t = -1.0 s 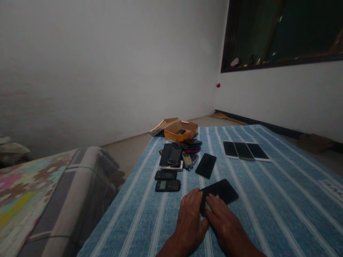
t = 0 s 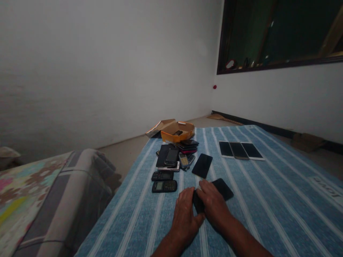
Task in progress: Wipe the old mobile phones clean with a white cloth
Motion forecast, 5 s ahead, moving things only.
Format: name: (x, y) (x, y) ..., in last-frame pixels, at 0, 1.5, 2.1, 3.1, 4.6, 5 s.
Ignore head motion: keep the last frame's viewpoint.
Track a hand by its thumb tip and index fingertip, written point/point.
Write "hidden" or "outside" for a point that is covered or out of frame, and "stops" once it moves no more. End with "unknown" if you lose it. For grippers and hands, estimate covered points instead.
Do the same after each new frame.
small white cloth: (201, 187) (199, 189) (198, 188) (197, 200) (202, 204) (202, 202)
left hand: (200, 212)/(195, 190) (203, 210)/(197, 190) (203, 210)/(197, 189) (200, 213)/(195, 190) (200, 219)/(198, 193) (200, 221)/(198, 193)
right hand: (201, 197)/(194, 190) (199, 198)/(191, 191) (198, 198)/(191, 191) (195, 210)/(187, 204) (204, 220)/(193, 215) (206, 218)/(193, 210)

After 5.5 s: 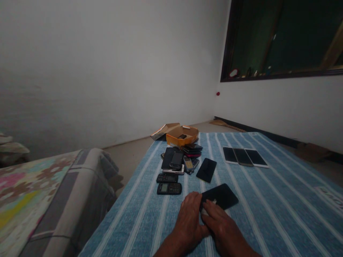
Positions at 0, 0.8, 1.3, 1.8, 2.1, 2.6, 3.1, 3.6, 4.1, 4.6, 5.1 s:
small white cloth: (211, 205) (231, 197) (217, 202) (221, 200) (219, 200) (217, 202) (216, 202) (220, 195) hidden hidden hidden
left hand: (204, 225)/(202, 197) (203, 231)/(201, 196) (200, 227)/(199, 196) (200, 227)/(199, 196) (201, 229)/(200, 196) (203, 228)/(200, 197) (200, 226)/(201, 197) (200, 227)/(201, 195) (194, 216)/(196, 194) stops
right hand: (211, 224)/(199, 216) (240, 210)/(224, 197) (219, 217)/(208, 207) (223, 212)/(213, 203) (223, 213)/(212, 204) (224, 214)/(212, 205) (217, 213)/(209, 208) (217, 209)/(210, 200) (192, 208)/(189, 199) (201, 199)/(195, 193) (204, 197)/(196, 193)

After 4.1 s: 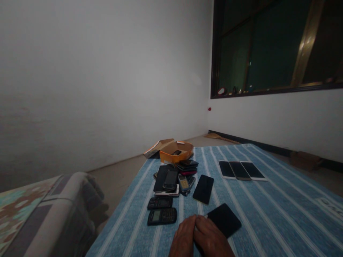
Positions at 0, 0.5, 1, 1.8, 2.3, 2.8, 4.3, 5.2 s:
small white cloth: hidden hidden hidden (204, 229) (227, 214) (209, 210) (224, 220) (223, 227)
left hand: (195, 253)/(196, 221) (195, 251)/(197, 222) (196, 251)/(195, 221) (197, 249)/(198, 221) (202, 256)/(198, 221) (201, 256)/(199, 221) (204, 252)/(203, 222) (208, 254)/(204, 223)
right hand: (192, 243)/(188, 229) (202, 228)/(195, 221) (205, 226)/(196, 220) (201, 243)/(196, 237) (233, 226)/(219, 218) (212, 219)/(203, 220) (231, 234)/(219, 225) (231, 244)/(216, 231)

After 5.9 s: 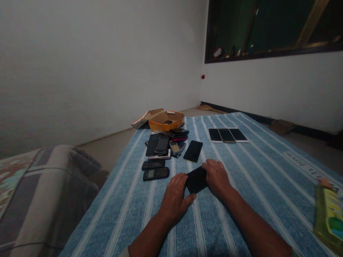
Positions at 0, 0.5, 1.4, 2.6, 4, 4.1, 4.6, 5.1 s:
small white cloth: hidden hidden (215, 173) (200, 178) (192, 180) (191, 178) hidden hidden
left hand: (191, 195)/(189, 178) (192, 195)/(189, 178) (191, 196)/(190, 178) (192, 195)/(190, 179) (192, 193)/(192, 178) (192, 193)/(191, 177) (188, 193)/(185, 171) (190, 194)/(187, 173)
right hand: (208, 170)/(202, 170) (205, 172)/(199, 173) (220, 181)/(211, 176) (204, 189)/(195, 182) (193, 192)/(185, 190) (189, 188)/(183, 184) (189, 179)/(184, 178) (203, 168)/(200, 169)

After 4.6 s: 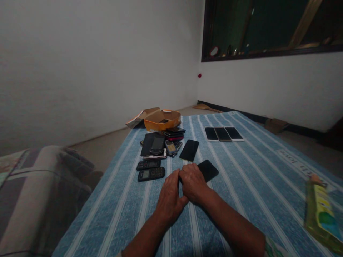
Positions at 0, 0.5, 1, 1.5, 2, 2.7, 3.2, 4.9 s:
small white cloth: hidden hidden hidden hidden hidden (217, 171) (217, 172) (200, 180)
left hand: (184, 193)/(181, 171) (186, 194)/(183, 173) (186, 194)/(183, 174) (186, 194)/(184, 174) (186, 194)/(185, 175) (186, 195)/(185, 178) stops
right hand: (184, 179)/(180, 178) (199, 168)/(196, 169) (206, 165)/(201, 166) (211, 163)/(208, 165) (218, 169)/(214, 172) (221, 173)/(218, 178) (220, 172)/(219, 176) (202, 186)/(199, 190)

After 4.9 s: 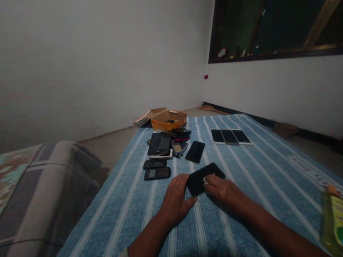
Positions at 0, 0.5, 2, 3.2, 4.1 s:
small white cloth: (206, 182) (194, 187) (197, 188) hidden hidden
left hand: (192, 198)/(193, 180) (192, 197)/(192, 178) (190, 202)/(191, 178) (191, 198)/(192, 178) (189, 199)/(187, 171)
right hand: (207, 188)/(205, 192) (194, 196)/(195, 201) (195, 195)/(196, 201) (185, 189)/(180, 188) (185, 187)/(181, 188)

